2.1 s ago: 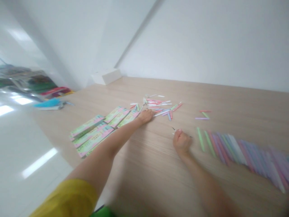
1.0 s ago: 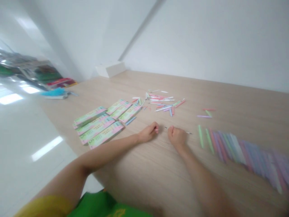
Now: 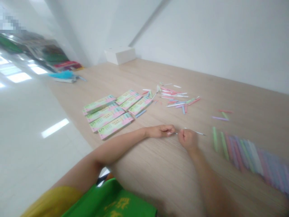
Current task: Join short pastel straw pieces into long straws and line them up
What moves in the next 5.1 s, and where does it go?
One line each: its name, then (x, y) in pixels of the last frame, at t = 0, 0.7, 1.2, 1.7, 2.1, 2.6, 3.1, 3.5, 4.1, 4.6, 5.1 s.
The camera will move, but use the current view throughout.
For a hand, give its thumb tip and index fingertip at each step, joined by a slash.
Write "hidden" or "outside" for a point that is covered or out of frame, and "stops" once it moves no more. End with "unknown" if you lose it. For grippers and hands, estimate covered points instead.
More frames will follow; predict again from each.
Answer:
light blue long tube: (179, 134) (178, 133) (182, 136) (180, 129) (211, 135) (217, 143) (211, 136) (215, 128) (178, 139) (173, 141) (185, 143)
short light blue tube: (183, 110) (183, 110) (183, 110) (183, 110) (183, 110) (183, 110) (180, 108) (177, 106) (157, 131) (160, 136) (167, 130)
left hand: (175, 135)/(171, 135) (174, 133)/(169, 134) (171, 126)/(168, 128) (179, 128)/(176, 125) (173, 108)/(170, 106) (175, 108)/(177, 106) (185, 114)/(185, 117) (179, 108)/(178, 108) (155, 127)/(154, 128) (157, 130)/(158, 133) (165, 127)/(166, 126)
right hand: (181, 130)/(182, 138) (180, 131)/(181, 138) (176, 126)/(176, 134) (181, 125)/(172, 134) (218, 130)/(195, 128) (216, 140)/(217, 147) (209, 135)/(210, 143) (212, 131)/(208, 135) (180, 139)/(176, 143) (175, 139)/(173, 144) (179, 136)/(176, 135)

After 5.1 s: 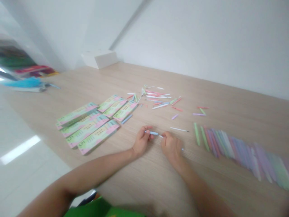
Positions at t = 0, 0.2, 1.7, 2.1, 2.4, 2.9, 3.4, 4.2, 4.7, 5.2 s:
light blue long tube: (172, 142) (173, 143) (160, 151) (158, 153) (155, 149) (158, 154) (158, 153) (160, 153) (156, 154) (160, 146)
left hand: (151, 130)/(152, 129) (156, 134)/(159, 137) (158, 153)/(160, 145) (155, 153)/(157, 148) (151, 137)/(145, 145) (151, 145)/(154, 146) (152, 147)/(152, 149) (158, 155)/(158, 145) (159, 165)/(157, 145) (164, 173)/(170, 162)
right hand: (165, 137)/(163, 137) (165, 137)/(163, 136) (163, 132)/(157, 151) unknown

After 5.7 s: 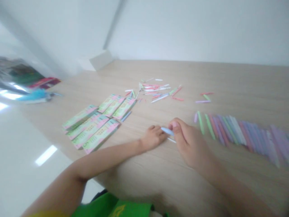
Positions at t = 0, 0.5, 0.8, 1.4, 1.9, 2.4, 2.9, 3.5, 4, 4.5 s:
light blue long tube: (172, 133) (172, 128) (172, 133) (169, 136) (171, 137) (173, 140) (171, 138) (172, 137) (174, 136) (169, 124)
thin white refill stick: (172, 140) (155, 106) (184, 130) stops
left hand: (165, 138)/(164, 137) (154, 109)/(155, 108) (162, 132)/(161, 133) (160, 137)/(159, 135) (162, 139)/(162, 135) (164, 145)/(164, 135) (156, 139)/(157, 139) (159, 140)/(162, 136) (160, 137)/(161, 136) (161, 133)/(160, 138)
right hand: (174, 124)/(171, 133) (174, 123)/(172, 118) (168, 126)/(166, 116) (164, 129)/(165, 119) (165, 132)/(167, 119) (166, 130)/(171, 118) (158, 132)/(167, 118) (154, 134)/(169, 117) (157, 130)/(167, 124) (167, 128)/(169, 123)

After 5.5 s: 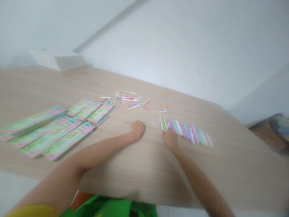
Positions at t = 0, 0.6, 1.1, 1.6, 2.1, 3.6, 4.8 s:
light blue long tube: (165, 134) (160, 125) (160, 128) stops
thin white refill stick: (144, 123) (129, 119) (130, 122) (132, 124) (130, 122) (121, 108) (121, 108)
short lilac tube: (159, 121) (159, 121) (159, 119) hidden hidden hidden (145, 119)
left hand: (141, 125)/(141, 125) (126, 125)/(127, 124) (127, 125)/(127, 126) (127, 128)/(128, 127) (126, 122)/(130, 123) (156, 109)/(155, 106) (139, 107)/(136, 104)
right hand: (165, 131)/(167, 132) (160, 124)/(161, 124) (158, 120)/(162, 121) (158, 121)/(159, 121) (139, 122)/(138, 124) (151, 122)/(153, 120) (141, 121)/(140, 127)

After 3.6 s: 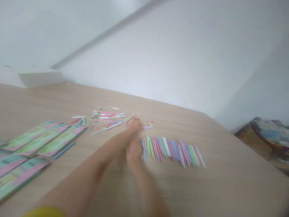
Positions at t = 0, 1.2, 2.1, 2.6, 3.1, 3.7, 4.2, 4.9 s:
short lilac tube: hidden (121, 142) (133, 142) (131, 141) (130, 141) (111, 153) (95, 164) (111, 149)
left hand: (139, 125)/(138, 121) (112, 128)/(111, 125) (120, 130)/(121, 129) (98, 123)/(104, 119) (85, 113)/(84, 111) (86, 105)/(89, 106) (79, 117)/(76, 115) (19, 212)/(24, 208)
right hand: (133, 142)/(136, 139) (116, 146)/(115, 154) (127, 139)/(128, 141) (125, 137)/(128, 141) (123, 138)/(128, 142) (103, 154)/(105, 157) (94, 167)/(93, 166) (109, 154)/(112, 153)

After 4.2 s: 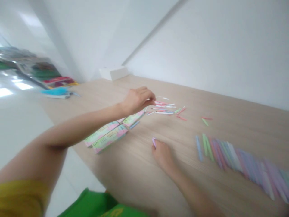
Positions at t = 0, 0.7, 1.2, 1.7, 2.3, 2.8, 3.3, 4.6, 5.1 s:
short lilac tube: (154, 142) (165, 135) (170, 117) (179, 134) (178, 135) (169, 136) (177, 134) (174, 131) (177, 130)
left hand: (156, 103)/(153, 101) (126, 152)/(126, 152) (146, 151)/(145, 151) (163, 127)/(164, 131) (166, 133)/(167, 136) (165, 136)/(163, 134) (164, 136)/(165, 133) unknown
right hand: (154, 145)/(152, 143) (163, 138)/(165, 139) (170, 111)/(167, 118) (178, 134)/(174, 139) (174, 133)/(175, 138) (165, 136)/(164, 139) (173, 134)/(172, 139) (173, 132)/(172, 134) (173, 129)/(173, 132)

